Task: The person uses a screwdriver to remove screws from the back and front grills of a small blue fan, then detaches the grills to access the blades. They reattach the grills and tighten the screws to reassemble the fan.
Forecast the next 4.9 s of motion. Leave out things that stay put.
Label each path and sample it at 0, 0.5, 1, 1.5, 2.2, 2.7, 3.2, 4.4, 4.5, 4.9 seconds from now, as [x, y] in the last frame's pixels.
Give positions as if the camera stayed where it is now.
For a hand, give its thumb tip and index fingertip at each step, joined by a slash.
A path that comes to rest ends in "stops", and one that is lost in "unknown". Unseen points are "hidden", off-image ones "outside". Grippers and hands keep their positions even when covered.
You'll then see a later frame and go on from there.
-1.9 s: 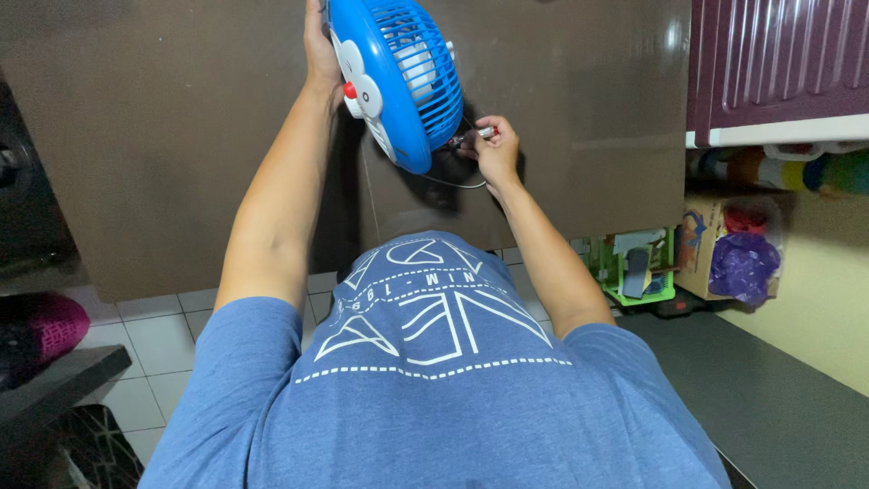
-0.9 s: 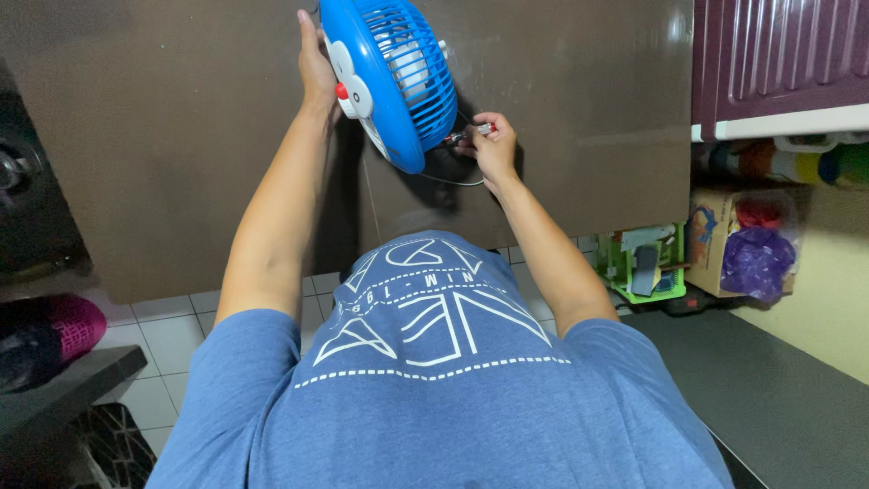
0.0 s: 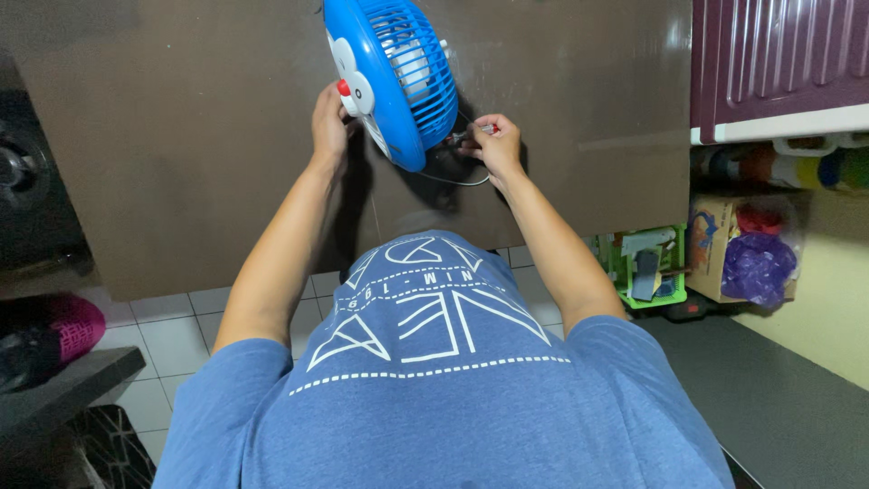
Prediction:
small blue cartoon-face fan: [391, 77] [388, 77] [385, 70] [382, 67] [388, 61] [392, 62] stops
red and clear screwdriver: [474, 133] [468, 131] [451, 134] [445, 135] [445, 127] [444, 125] [442, 124] hidden hidden hidden
left hand: [335, 91]/[346, 85] [419, 171]/[387, 154] [390, 147]/[373, 139] [385, 145]/[369, 135] [381, 137]/[371, 130] [377, 141]/[372, 130] [376, 147]/[369, 131] stops
right hand: [471, 126]/[474, 124] [467, 122]/[471, 121] [451, 124]/[458, 128] [444, 124]/[451, 132] [441, 136]/[443, 121] [438, 124]/[441, 114] [432, 131]/[427, 124] [427, 142]/[426, 121] [425, 134]/[424, 120] [437, 128]/[426, 118]

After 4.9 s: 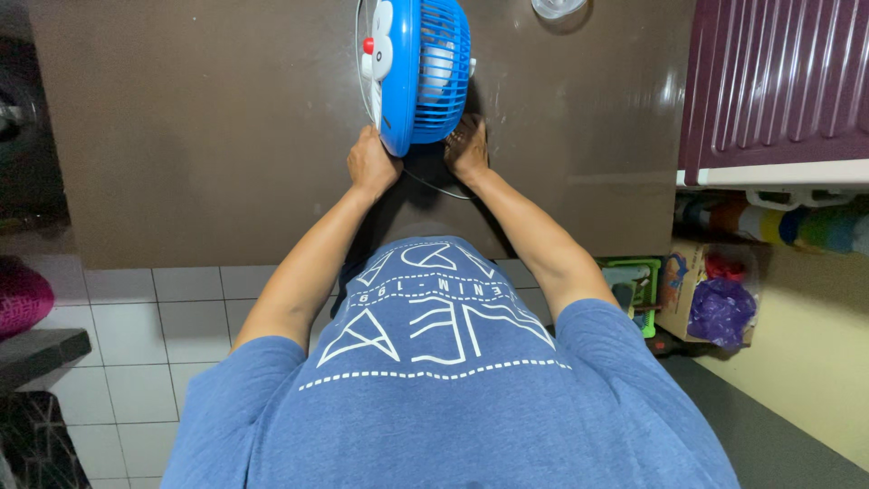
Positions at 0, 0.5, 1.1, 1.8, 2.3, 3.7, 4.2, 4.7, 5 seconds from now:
left hand: [390, 152]/[384, 136] [402, 149]/[387, 127] [406, 143]/[388, 129] [410, 143]/[387, 126] [410, 140]/[393, 124] stops
right hand: [448, 139]/[439, 129] [439, 141]/[438, 129] [438, 148]/[439, 127] [439, 135]/[432, 129] [434, 139]/[430, 128] [433, 139]/[425, 125] [433, 143]/[431, 130] [431, 149]/[432, 131] [428, 140]/[430, 126]

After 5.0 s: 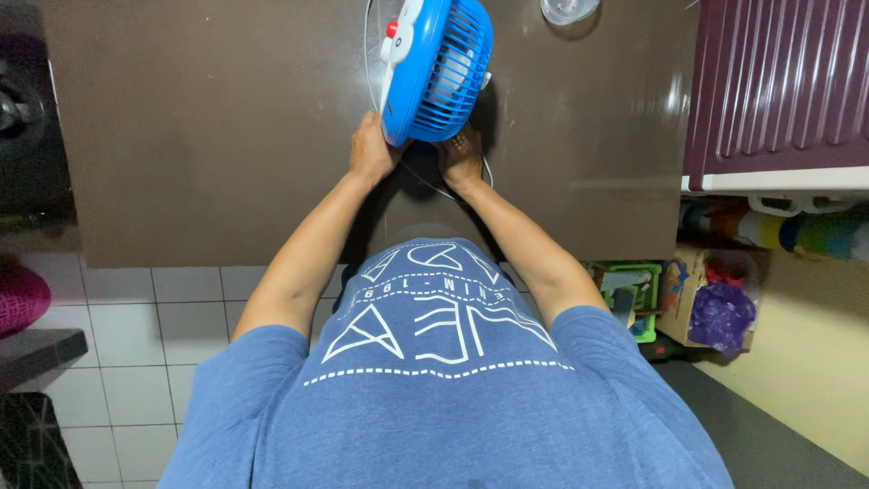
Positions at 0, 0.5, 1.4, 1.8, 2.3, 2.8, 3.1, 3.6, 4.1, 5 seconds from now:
small blue cartoon-face fan: [436, 65] [435, 61] [441, 60] [440, 61] [442, 64] [433, 63] [435, 63] [435, 63] [437, 63] [458, 32]
red and clear screwdriver: hidden hidden hidden hidden hidden hidden [451, 147] [506, 146] [502, 143] [510, 136]
left hand: [410, 137]/[396, 119] [409, 134]/[395, 114] [408, 129]/[394, 106] [409, 126]/[395, 102] [410, 128]/[396, 103] [407, 129]/[393, 111] [407, 128]/[394, 110] [406, 135]/[387, 111] [411, 139]/[385, 92] [449, 55]/outside
right hand: [431, 140]/[433, 126] [440, 137]/[434, 117] [431, 142]/[432, 125] [427, 142]/[424, 132] [429, 143]/[429, 130] [426, 139]/[424, 133] [453, 154]/[441, 133] [503, 148]/[507, 139] [509, 127]/[516, 116] [567, 3]/outside

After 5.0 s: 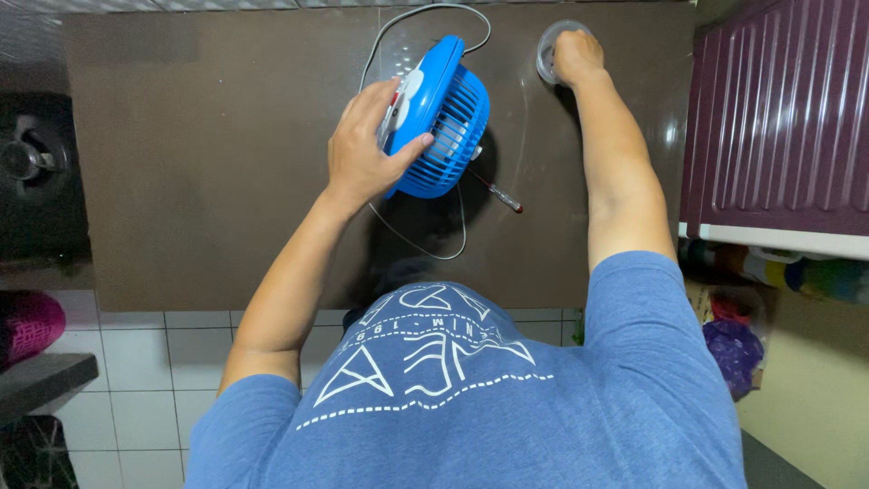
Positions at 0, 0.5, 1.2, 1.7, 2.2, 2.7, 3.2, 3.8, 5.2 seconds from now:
small blue cartoon-face fan: [436, 120] [433, 119] [435, 127] [431, 131] [431, 131] [427, 129] [426, 129] [418, 128] [414, 126]
red and clear screwdriver: [500, 194] [500, 194] [500, 194] [500, 194] [500, 194] [500, 194] [500, 194] [500, 194] [474, 97]
tiny metal screw: hidden hidden [471, 85] [453, 91] [451, 85] [450, 83] [448, 73] [440, 69] hidden
left hand: [427, 140]/[395, 82] [436, 122]/[412, 78] [433, 124]/[418, 78] [430, 127]/[418, 72] [430, 129]/[419, 70] [427, 126]/[417, 68] [427, 123]/[413, 65] [416, 117]/[402, 61] [400, 110]/[386, 56]
right hand: [562, 60]/[560, 54] [552, 61]/[550, 58] [478, 89]/[479, 82] [457, 97]/[457, 88] [454, 90]/[457, 79] [455, 86]/[456, 82] [448, 76]/[451, 72] [442, 75]/[444, 71] [492, 106]/[485, 90]

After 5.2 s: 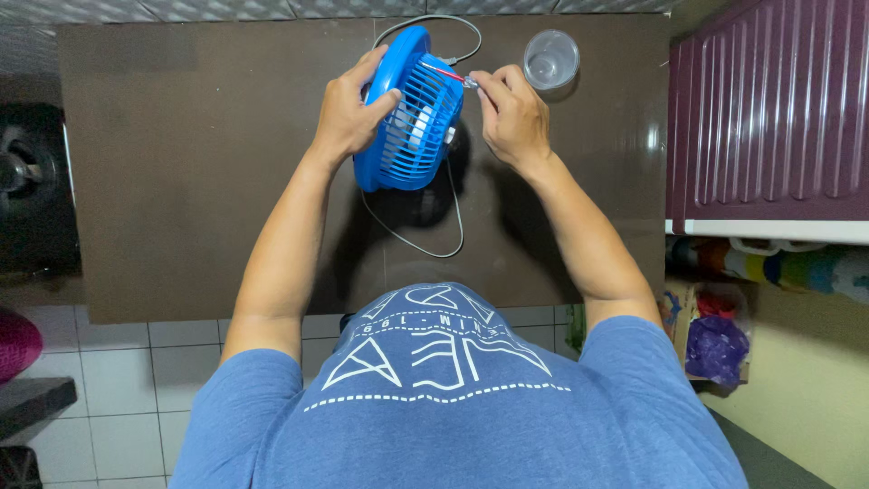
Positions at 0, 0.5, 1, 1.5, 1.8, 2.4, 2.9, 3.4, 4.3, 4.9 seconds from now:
red and clear screwdriver: [463, 80] [456, 77] [455, 79] [458, 83] [454, 77] [456, 77] [453, 75] [445, 74] stops
right hand: [480, 91]/[473, 75] [473, 87]/[466, 73] [464, 92]/[464, 77] [449, 96]/[465, 77] [455, 83]/[456, 72] [453, 84]/[452, 65] [449, 76]/[449, 72] [445, 75]/[444, 69] [439, 77]/[438, 75] [438, 70]/[436, 74]

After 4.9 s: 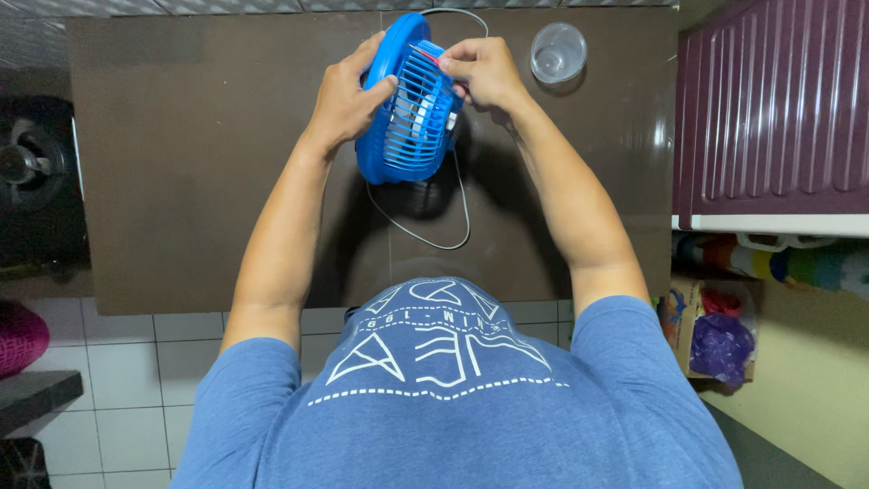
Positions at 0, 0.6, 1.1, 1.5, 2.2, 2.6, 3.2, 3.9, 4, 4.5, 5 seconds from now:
small blue cartoon-face fan: [407, 101] [416, 98] [423, 102] [426, 99] [427, 98] [425, 96] [425, 96] [429, 101] [429, 101] [432, 100] [425, 97]
red and clear screwdriver: [443, 62] [505, 124] [498, 156] stops
tiny metal screw: hidden hidden hidden hidden hidden hidden [558, 14] [415, 131] [415, 131] [418, 126] [412, 120]
left hand: [392, 81]/[383, 32] [399, 83]/[391, 32] [412, 84]/[398, 32] [424, 91]/[410, 34] [430, 94]/[413, 40] [430, 91]/[413, 39] [418, 89]/[406, 40] [416, 91]/[410, 48] [415, 100]/[411, 47] [403, 151]/[408, 68] [407, 134]/[397, 68]
right hand: [441, 62]/[439, 66] [498, 131]/[502, 125] [500, 149]/[507, 141] [563, 58]/[564, 45] [564, 52]/[564, 52] [563, 55]/[564, 50] [557, 20]/[556, 20] [417, 132]/[420, 130] [416, 132]/[421, 130] [416, 130]/[428, 121] [411, 124]/[419, 112]

